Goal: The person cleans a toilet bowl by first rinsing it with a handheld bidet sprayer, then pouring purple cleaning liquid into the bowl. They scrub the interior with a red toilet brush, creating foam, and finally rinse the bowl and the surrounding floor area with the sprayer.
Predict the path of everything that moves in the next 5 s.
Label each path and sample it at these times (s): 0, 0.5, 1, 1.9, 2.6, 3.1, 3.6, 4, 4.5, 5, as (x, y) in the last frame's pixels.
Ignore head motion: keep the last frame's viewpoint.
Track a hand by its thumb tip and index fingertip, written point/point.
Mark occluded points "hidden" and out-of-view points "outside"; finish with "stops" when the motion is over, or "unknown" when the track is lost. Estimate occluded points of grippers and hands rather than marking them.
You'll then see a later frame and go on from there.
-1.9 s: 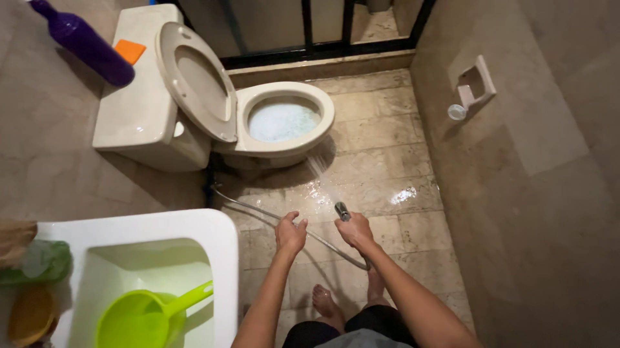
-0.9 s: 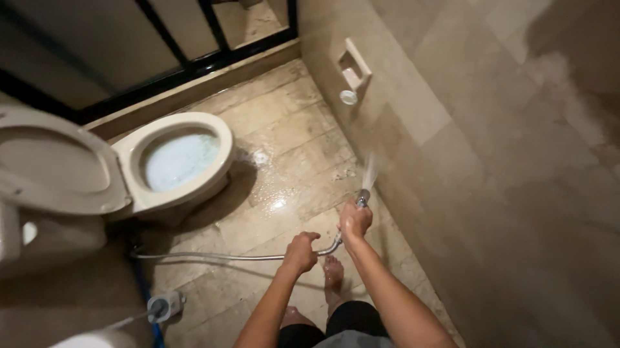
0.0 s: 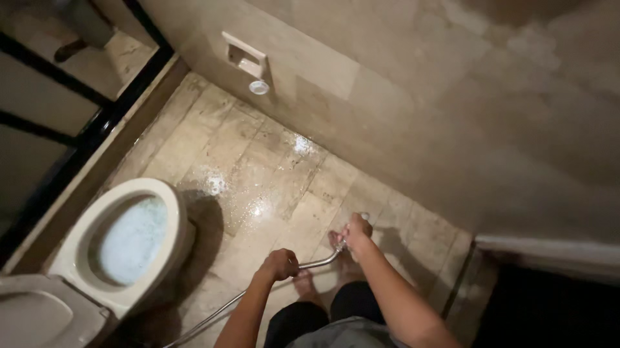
chrome bidet sprayer with metal hose: (362, 218) (375, 228) (408, 247) (424, 286) (366, 239) (293, 262) (305, 284) (295, 295) outside outside
left hand: (297, 273)/(294, 270) (300, 275)/(295, 269) (327, 288)/(321, 279) (395, 319)/(392, 322) (353, 246)/(363, 253) (281, 268)/(286, 272) (293, 283)/(296, 284) (308, 336)/(307, 334) outside outside
right hand: (354, 213)/(351, 222) (365, 225)/(364, 233) (396, 242)/(395, 250) (415, 280)/(408, 288) (355, 244)/(355, 255) (300, 270)/(309, 265) (311, 274)/(306, 270) (289, 285)/(287, 281) outside outside

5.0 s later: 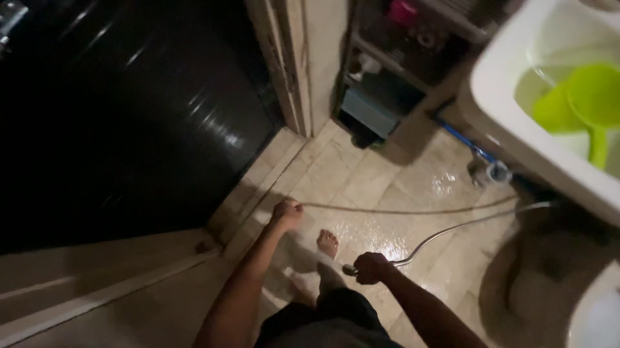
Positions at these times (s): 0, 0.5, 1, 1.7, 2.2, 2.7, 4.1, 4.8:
chrome bidet sprayer with metal hose: (351, 270) (317, 218) (310, 186) (300, 192) (311, 181) (309, 192) (341, 205) (324, 207)
left hand: (303, 204)/(300, 204) (273, 175)/(271, 178) (289, 181)/(287, 180) (280, 177)/(275, 178) (280, 165)/(273, 170) (281, 170)/(273, 174) (292, 165)/(288, 165) (285, 149)/(282, 147)
right hand: (363, 279)/(364, 273) (333, 224)/(332, 221) (318, 192)/(318, 186) (311, 196)/(313, 192) (317, 188)/(320, 182) (315, 199)/(316, 193) (348, 212)/(351, 209) (333, 214)/(334, 211)

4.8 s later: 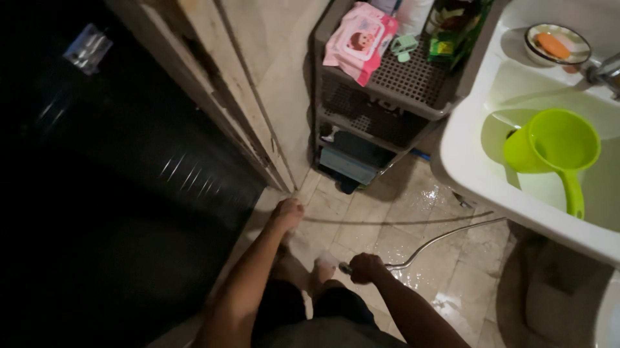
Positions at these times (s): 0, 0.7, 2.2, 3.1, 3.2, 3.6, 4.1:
chrome bidet sprayer with metal hose: (346, 268) (335, 250) (378, 327) (371, 327) (373, 321) (366, 325) (363, 335)
left hand: (302, 205)/(298, 202) (304, 212)/(297, 213) (302, 261)/(294, 258) (362, 298)/(359, 289) (364, 297)/(362, 287) (354, 290)/(349, 285) (345, 288)/(343, 286)
right hand: (356, 276)/(357, 272) (342, 259)/(344, 257) (381, 332)/(382, 336) (370, 330)/(369, 336) (373, 329)/(373, 333) (366, 335)/(368, 338) outside/(367, 347)

